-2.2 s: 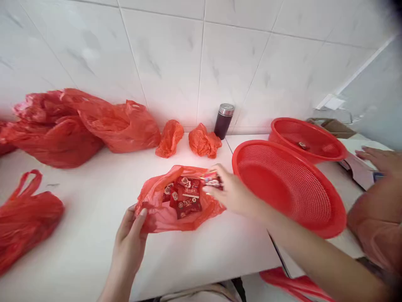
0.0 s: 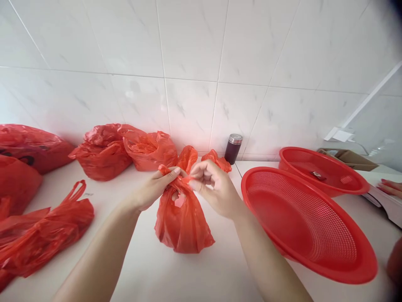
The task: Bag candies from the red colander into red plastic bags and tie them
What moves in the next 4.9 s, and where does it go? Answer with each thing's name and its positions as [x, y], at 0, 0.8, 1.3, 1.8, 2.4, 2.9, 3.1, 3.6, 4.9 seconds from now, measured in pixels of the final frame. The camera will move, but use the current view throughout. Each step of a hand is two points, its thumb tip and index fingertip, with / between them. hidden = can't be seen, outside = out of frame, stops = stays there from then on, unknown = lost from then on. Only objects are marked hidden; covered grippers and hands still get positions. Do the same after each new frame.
red plastic bag: [182, 218] [186, 213] [182, 205] [185, 207] [186, 206] [187, 208] [187, 207] [186, 203] [155, 213]
left hand: [182, 169]/[184, 185] [177, 185]/[184, 184] [161, 194]/[165, 194] [173, 189]/[172, 197] [172, 192]/[170, 200] [172, 195]/[171, 200] [172, 195]/[171, 199] [165, 193]/[165, 196] [148, 203]/[147, 202]
right hand: [191, 186]/[192, 181] [195, 175]/[200, 182] [194, 183]/[199, 185] [196, 184]/[199, 187] [199, 188]/[204, 192] stops

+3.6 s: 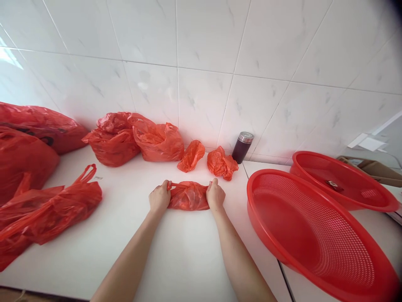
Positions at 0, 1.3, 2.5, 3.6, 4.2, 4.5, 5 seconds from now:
red plastic bag: [188, 196] [158, 203] [87, 217] stops
red plastic bag: [192, 156] [192, 156] [200, 155] [176, 224] [187, 196] [189, 192] [191, 221]
left hand: [169, 185]/[169, 188] [152, 193]/[151, 192] [194, 168]/[192, 162] [181, 216]/[178, 216] [177, 200]/[174, 205] [173, 199]/[173, 204] [178, 214]/[176, 218]

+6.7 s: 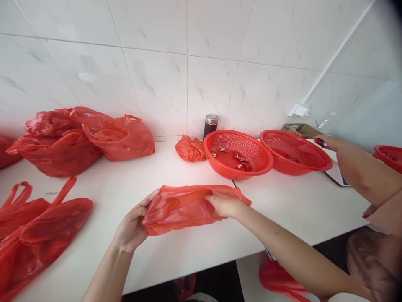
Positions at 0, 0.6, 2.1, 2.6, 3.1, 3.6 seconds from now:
red plastic bag: [185, 210] [193, 227] [187, 248] [188, 242] [192, 242] [192, 243]
red plastic colander: [238, 154] [238, 158] [229, 173] stops
red wrapped candy: hidden hidden [223, 175] [197, 228] stops
handful of red wrapped candies: [241, 160] [241, 160] [241, 160] [241, 160] [231, 192] [230, 191]
left hand: [155, 210]/[160, 192] [157, 211]/[162, 194] [146, 229]/[150, 210] [157, 226]/[152, 204] [159, 224]/[154, 203] [162, 227]/[156, 205]
right hand: [210, 217]/[199, 201] [233, 180]/[230, 173] [220, 172]/[222, 171] [216, 186]/[213, 169] [227, 198]/[225, 193] [226, 202]/[224, 195]

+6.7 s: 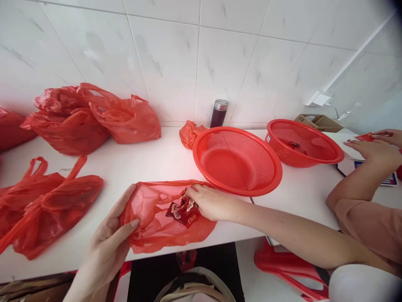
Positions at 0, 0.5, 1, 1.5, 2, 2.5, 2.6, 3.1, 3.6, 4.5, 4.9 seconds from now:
red plastic bag: [166, 216] [176, 215] [175, 214] [170, 216] [166, 201] [161, 197] [157, 199] [149, 187] [140, 200] [148, 205] [148, 199]
left hand: [144, 216]/[134, 186] [150, 219]/[142, 191] [143, 217]/[130, 191] [135, 211]/[122, 191] [105, 201]/[101, 206] unknown
right hand: [204, 204]/[189, 201] [226, 185]/[218, 186] [219, 170]/[220, 171] [196, 192]/[185, 180] [226, 168]/[221, 165] [210, 120]/[214, 116] [201, 116]/[206, 113] [155, 125]/[158, 122] [155, 157]/[156, 153] [156, 166]/[162, 175] [179, 164]/[178, 171]

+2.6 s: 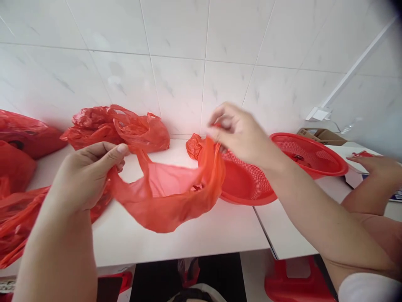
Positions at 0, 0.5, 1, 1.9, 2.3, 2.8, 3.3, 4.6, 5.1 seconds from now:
red plastic bag: [170, 195] [164, 185] [155, 197] [159, 205] [157, 202] [168, 198] [168, 198] [167, 191] [167, 191]
left hand: [126, 146]/[121, 158] [172, 154]/[175, 141] [165, 152]/[165, 167] [150, 176]/[158, 172] [129, 192]/[133, 200] [156, 177]/[155, 182] [158, 185]/[155, 183] [164, 186]/[162, 179] [163, 186]/[161, 187]
right hand: [206, 131]/[209, 129] [172, 138]/[174, 135] [169, 162]/[170, 159] [167, 171]/[171, 179] [186, 171]/[184, 178] [182, 177]/[181, 180] [183, 179]/[184, 181] [177, 185]/[180, 179] [185, 186]/[177, 176]

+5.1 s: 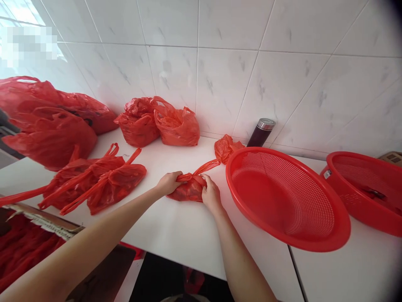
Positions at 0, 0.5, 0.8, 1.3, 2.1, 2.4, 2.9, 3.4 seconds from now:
red plastic bag: [188, 188] [182, 196] [184, 205] [181, 205] [104, 202] outside outside [58, 279]
left hand: [185, 181]/[182, 181] [173, 184]/[174, 189] [175, 194]/[182, 194] [159, 180]/[161, 179] [68, 185]/[84, 175] outside [35, 289]/[40, 284] [53, 230]/[53, 234]
right hand: [206, 188]/[200, 175] [204, 187]/[196, 181] [198, 180]/[194, 187] [200, 178]/[192, 188] [198, 182]/[196, 184] [194, 187]/[195, 187] [191, 190]/[195, 188] [192, 190]/[195, 189]

